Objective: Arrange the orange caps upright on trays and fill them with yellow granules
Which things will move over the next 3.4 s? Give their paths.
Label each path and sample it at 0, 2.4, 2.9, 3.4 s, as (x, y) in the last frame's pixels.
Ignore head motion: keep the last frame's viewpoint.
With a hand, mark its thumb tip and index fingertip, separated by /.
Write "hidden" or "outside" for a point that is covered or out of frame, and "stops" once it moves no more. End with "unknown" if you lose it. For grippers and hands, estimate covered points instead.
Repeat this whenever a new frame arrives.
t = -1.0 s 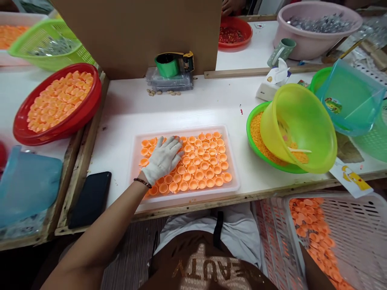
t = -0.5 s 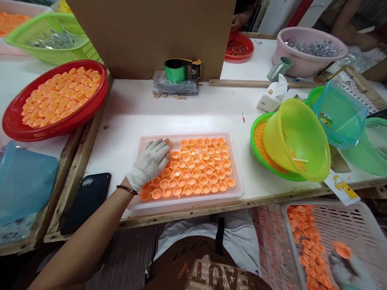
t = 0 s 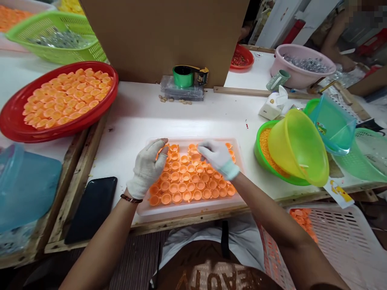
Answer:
yellow plastic bowl: (299, 147) (217, 89) (230, 99) (240, 127)
green bowl of yellow granules: (267, 153) hidden (306, 98) (275, 110)
left hand: (167, 149)/(169, 144) (230, 131)/(228, 115) (236, 119)/(234, 111) (255, 141)/(252, 133)

